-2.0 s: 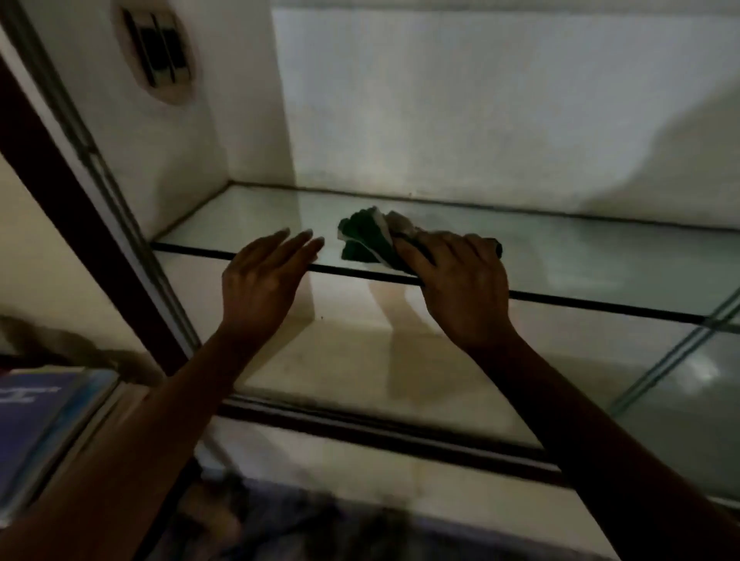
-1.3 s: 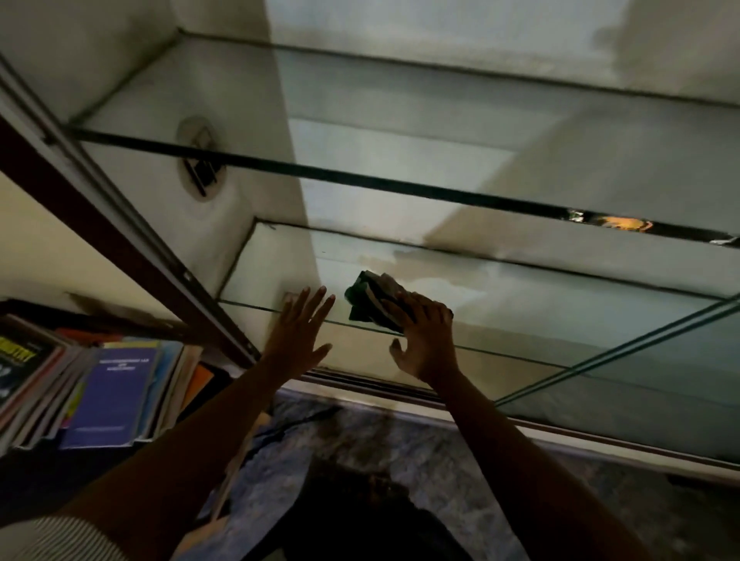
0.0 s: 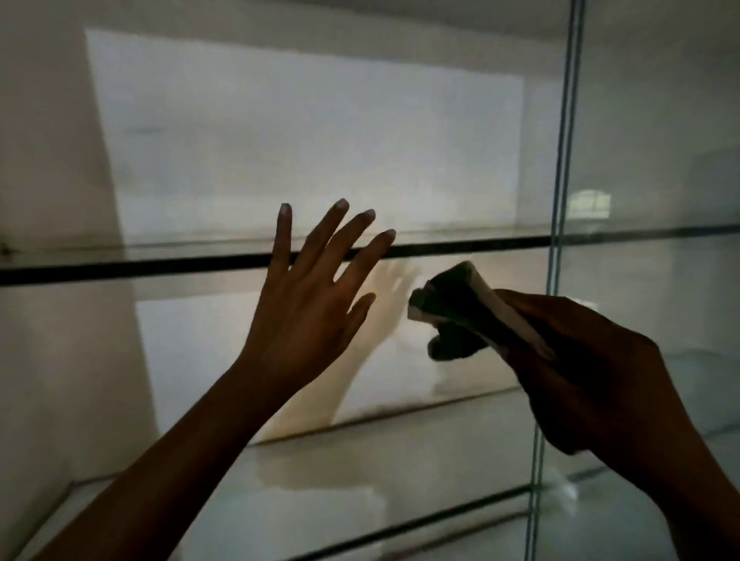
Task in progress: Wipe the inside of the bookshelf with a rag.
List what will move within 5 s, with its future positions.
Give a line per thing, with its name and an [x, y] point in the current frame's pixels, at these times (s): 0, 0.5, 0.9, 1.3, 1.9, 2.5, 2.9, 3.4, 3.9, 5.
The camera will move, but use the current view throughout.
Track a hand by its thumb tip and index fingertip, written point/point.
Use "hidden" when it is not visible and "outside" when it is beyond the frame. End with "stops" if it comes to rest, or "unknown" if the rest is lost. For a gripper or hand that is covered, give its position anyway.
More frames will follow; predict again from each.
green and white rag: [468, 312] [444, 167] [476, 215] [438, 221] [223, 232] [125, 235] outside outside outside [529, 408]
left hand: [361, 282]/[373, 228] [339, 264]/[371, 224] [331, 258]/[368, 228] [356, 262]/[369, 229] [172, 276]/[155, 220] outside outside outside outside [444, 501]/[440, 449]
right hand: [494, 333]/[488, 290] [469, 169]/[468, 153] [490, 208]/[487, 201] [454, 210]/[446, 216] [247, 238]/[207, 219] [131, 238]/[121, 217] outside outside [63, 280]/outside [506, 421]/[522, 394]

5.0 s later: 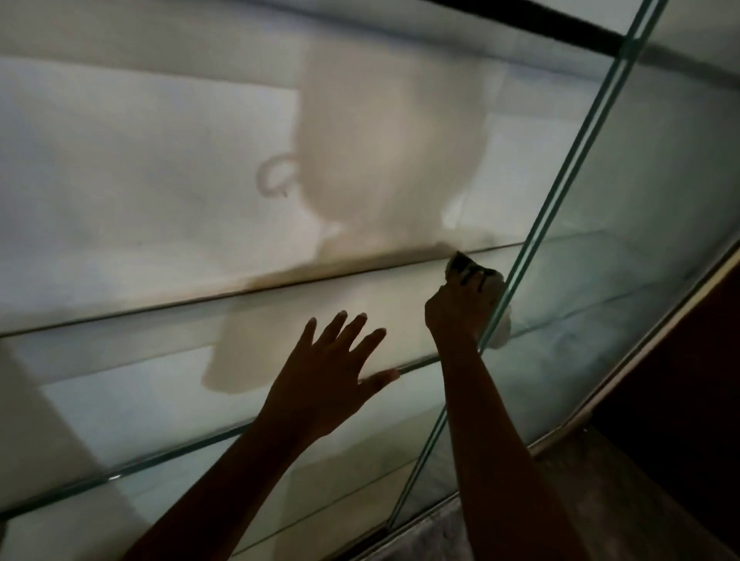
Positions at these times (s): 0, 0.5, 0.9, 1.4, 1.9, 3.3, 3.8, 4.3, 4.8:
green and white rag: [474, 278] [355, 280] [164, 339] outside outside [289, 473] [362, 415] [413, 374] [332, 407]
left hand: [396, 372]/[385, 317] [324, 407]/[318, 365] outside outside outside [256, 506]/[241, 473] unknown
right hand: [449, 289]/[469, 264] [350, 308]/[334, 272] [189, 370]/[132, 334] outside outside [321, 490]/[288, 479] unknown

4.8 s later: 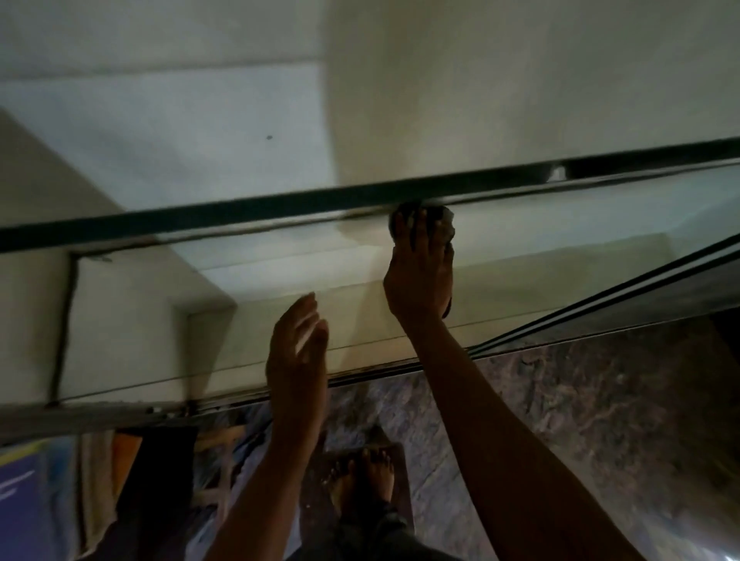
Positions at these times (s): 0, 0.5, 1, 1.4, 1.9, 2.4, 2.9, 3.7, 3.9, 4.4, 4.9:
green and white rag: [423, 226] [257, 290] [189, 245] [89, 268] [93, 352] [195, 389] [223, 443] outside outside outside outside
small brown wooden stool: [353, 495] [353, 495] [353, 495] [353, 495] [353, 495] [353, 495] [353, 495] [353, 495] [353, 495] [351, 498] outside
left hand: [314, 325]/[313, 304] [156, 356]/[182, 342] [165, 375]/[155, 356] [171, 373]/[151, 356] [112, 412]/[155, 359] [136, 437]/[173, 415] [211, 483]/[198, 467] outside outside [314, 546]/[306, 533] outside
right hand: [394, 256]/[401, 214] [262, 329]/[234, 297] [222, 269]/[178, 244] [118, 297]/[69, 281] [145, 364]/[86, 375] [227, 397]/[182, 399] [228, 441]/[206, 444] outside/[304, 552] outside outside outside

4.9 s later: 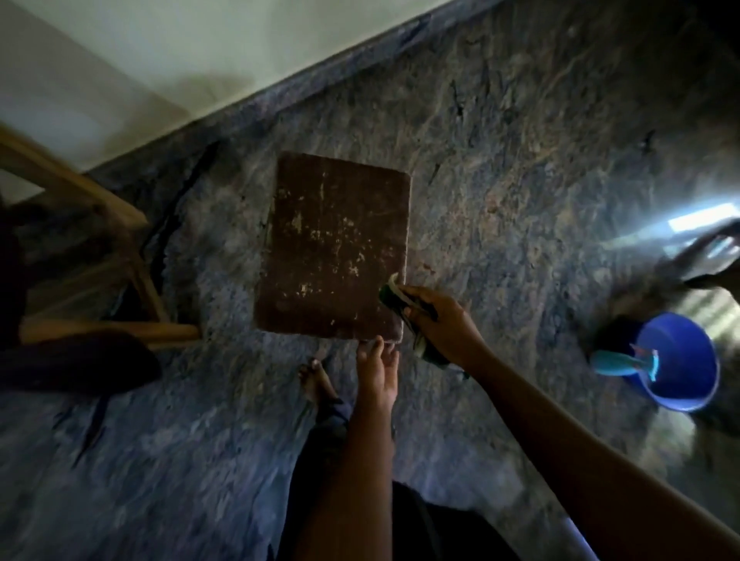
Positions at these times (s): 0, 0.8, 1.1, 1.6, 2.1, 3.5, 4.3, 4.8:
green and white rag: [410, 315] [163, 170] outside outside outside outside outside outside
small brown wooden stool: [335, 246] [315, 258] stops
left hand: [383, 339]/[378, 328] outside outside outside outside outside outside outside
right hand: [410, 306]/[401, 281] [155, 158]/[137, 119] outside unknown

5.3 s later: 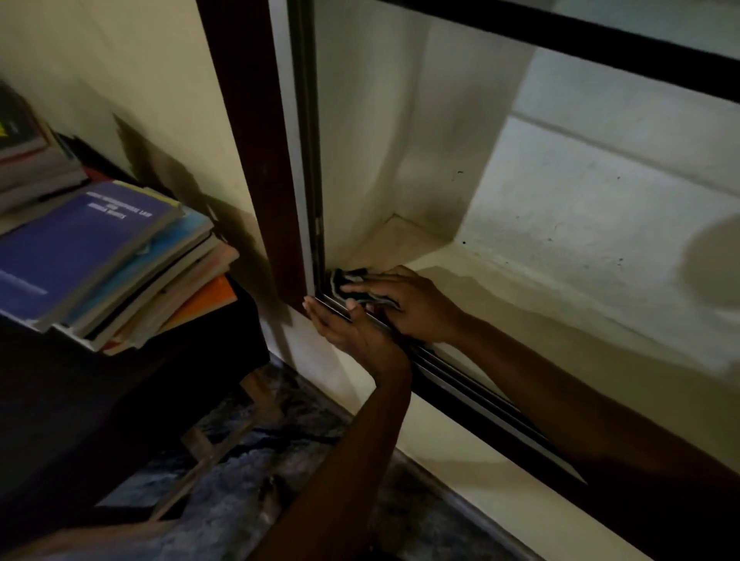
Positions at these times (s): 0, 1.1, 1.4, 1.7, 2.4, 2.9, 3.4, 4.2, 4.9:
green and white rag: [356, 288] [436, 444] outside outside outside outside outside hidden hidden
left hand: [345, 295]/[308, 295] [360, 427]/[336, 399] outside outside outside outside unknown
right hand: [377, 304]/[346, 279] [446, 454]/[418, 421] outside outside outside outside outside unknown

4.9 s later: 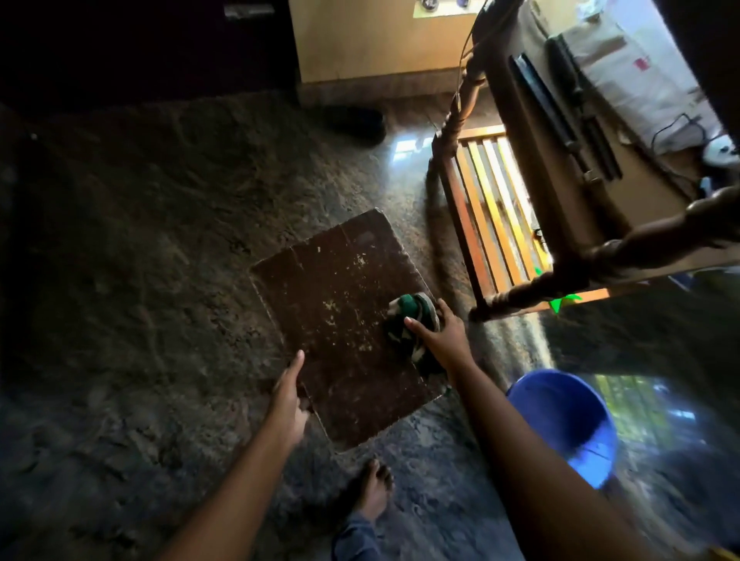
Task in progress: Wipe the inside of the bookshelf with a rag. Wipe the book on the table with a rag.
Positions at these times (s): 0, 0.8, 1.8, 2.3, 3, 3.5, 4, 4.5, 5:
green and white rag: [414, 324] outside hidden hidden hidden hidden hidden hidden hidden
small brown wooden stool: [349, 326] [332, 406] hidden hidden hidden hidden hidden hidden hidden
left hand: [302, 341]/[307, 362] outside unknown
right hand: [405, 322]/[435, 301] outside unknown

